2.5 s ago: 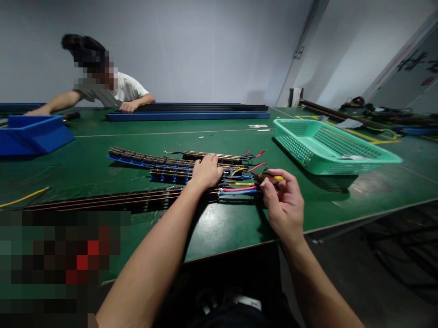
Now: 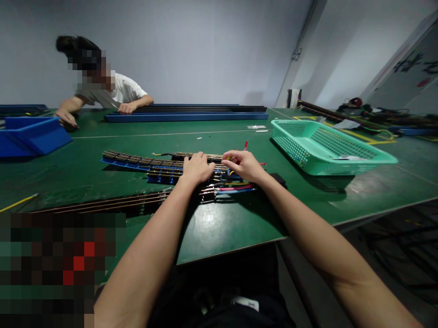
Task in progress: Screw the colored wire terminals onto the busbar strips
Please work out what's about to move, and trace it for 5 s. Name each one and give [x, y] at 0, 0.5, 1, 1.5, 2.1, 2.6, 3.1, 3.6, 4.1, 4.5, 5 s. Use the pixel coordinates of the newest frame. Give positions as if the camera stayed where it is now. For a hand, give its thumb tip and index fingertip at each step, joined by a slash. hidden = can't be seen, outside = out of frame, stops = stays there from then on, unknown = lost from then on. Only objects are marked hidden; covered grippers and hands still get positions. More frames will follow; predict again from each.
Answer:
yellow and black pliers: [234, 162] [233, 162] [251, 156] [229, 170] [233, 211] [244, 219] [236, 200] [247, 207] [242, 232] [244, 193] [236, 193]
black connector box with colored wires: [277, 181] [277, 181] [277, 181] [277, 181] [277, 181] [277, 181] [271, 173] [271, 189] stops
right hand: [222, 161]/[223, 163] [224, 161]/[227, 163] [260, 138]/[259, 146] [223, 174]/[219, 168] [223, 237]/[216, 223] [237, 247]/[242, 229] [235, 220]/[220, 208] [245, 197]/[245, 208] [225, 254]/[231, 235] [255, 188]/[246, 188] [224, 209]/[221, 206]

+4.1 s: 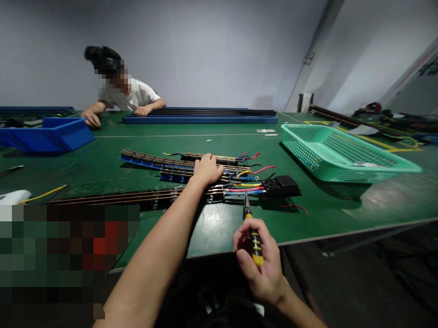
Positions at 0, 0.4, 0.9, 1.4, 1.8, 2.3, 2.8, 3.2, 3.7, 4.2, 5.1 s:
yellow and black pliers: [252, 230] [254, 193] [245, 193] [266, 200] [275, 183] [253, 190] [269, 186] [251, 191] [256, 188] [264, 151] [250, 151]
right hand: [235, 249]/[241, 232] [265, 189]/[256, 188] [233, 208]/[231, 206] [272, 216]/[279, 207] [278, 187]/[290, 174] [237, 202]/[237, 201] [266, 187]/[266, 177] [242, 195]/[240, 194] [249, 194]/[247, 186] [263, 140]/[264, 130] [243, 154]/[242, 144]

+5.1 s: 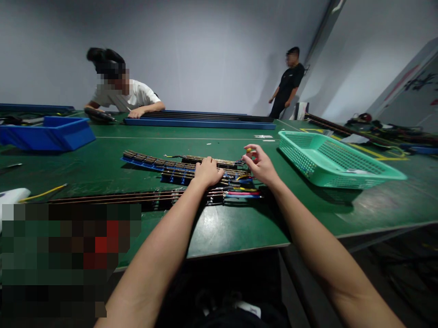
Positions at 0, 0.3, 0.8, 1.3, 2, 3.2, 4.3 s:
yellow and black pliers: [250, 156] [240, 172] [261, 166] [241, 179] [260, 239] [243, 206] [258, 205]
black connector box with colored wires: [267, 194] [267, 194] [267, 194] [267, 194] [267, 194] [279, 182] [281, 191]
right hand: [243, 158]/[242, 148] [234, 175]/[233, 173] [278, 143]/[272, 154] [235, 184]/[235, 177] [260, 270]/[261, 250] [226, 228]/[222, 217] [263, 204]/[258, 206]

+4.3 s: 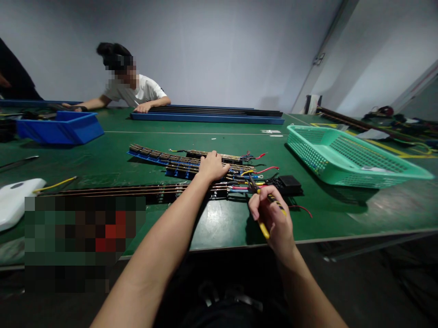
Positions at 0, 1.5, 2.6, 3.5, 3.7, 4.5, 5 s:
yellow and black pliers: [263, 200] [272, 176] [258, 160] [254, 167] [254, 167] [245, 166] [245, 164]
right hand: [269, 200]/[264, 202] [280, 163]/[272, 165] [251, 146]/[253, 150] [257, 152]/[255, 158] [268, 154]/[266, 157] [254, 176]/[249, 173] [248, 170]/[245, 166]

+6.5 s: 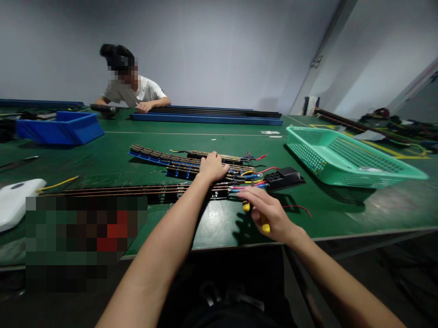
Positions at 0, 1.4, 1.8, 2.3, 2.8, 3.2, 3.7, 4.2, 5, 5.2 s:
yellow and black pliers: [253, 208] [244, 232] [257, 172] [230, 202] [287, 152] [268, 155] [260, 167] [274, 150] [245, 162] [264, 148]
black connector box with colored wires: [283, 178] [279, 194] stops
red lead wire: [260, 158] [260, 158] [260, 158] [260, 158] [260, 158] [260, 158] [260, 158] [260, 159] [261, 150] [263, 149]
right hand: [254, 209]/[239, 196] [237, 235]/[230, 233] [249, 180]/[253, 175] [230, 209]/[230, 210] [278, 150]/[274, 156] [256, 160]/[263, 162] [258, 174]/[257, 175] [267, 157]/[266, 150] [249, 168]/[242, 164] [256, 152]/[255, 146]

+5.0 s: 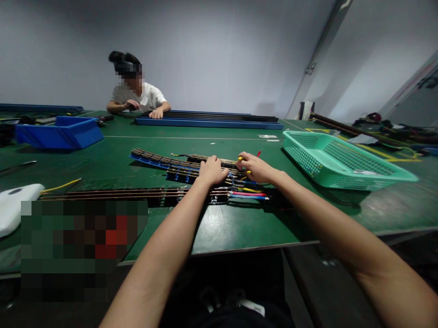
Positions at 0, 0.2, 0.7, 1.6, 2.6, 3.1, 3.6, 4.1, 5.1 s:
yellow and black pliers: [244, 166] [261, 152] [261, 155] [264, 219] [238, 229] [245, 221] [251, 225] [258, 184] [278, 164]
black connector box with colored wires: [276, 198] [276, 198] [276, 198] [276, 198] [284, 186] [278, 201] [285, 191] stops
right hand: [248, 172]/[240, 168] [254, 156]/[253, 150] [248, 160]/[252, 148] [248, 212]/[246, 212] [239, 224]/[219, 214] [239, 212]/[241, 205] [247, 229]/[245, 231] [252, 191]/[254, 183] [267, 167]/[268, 158]

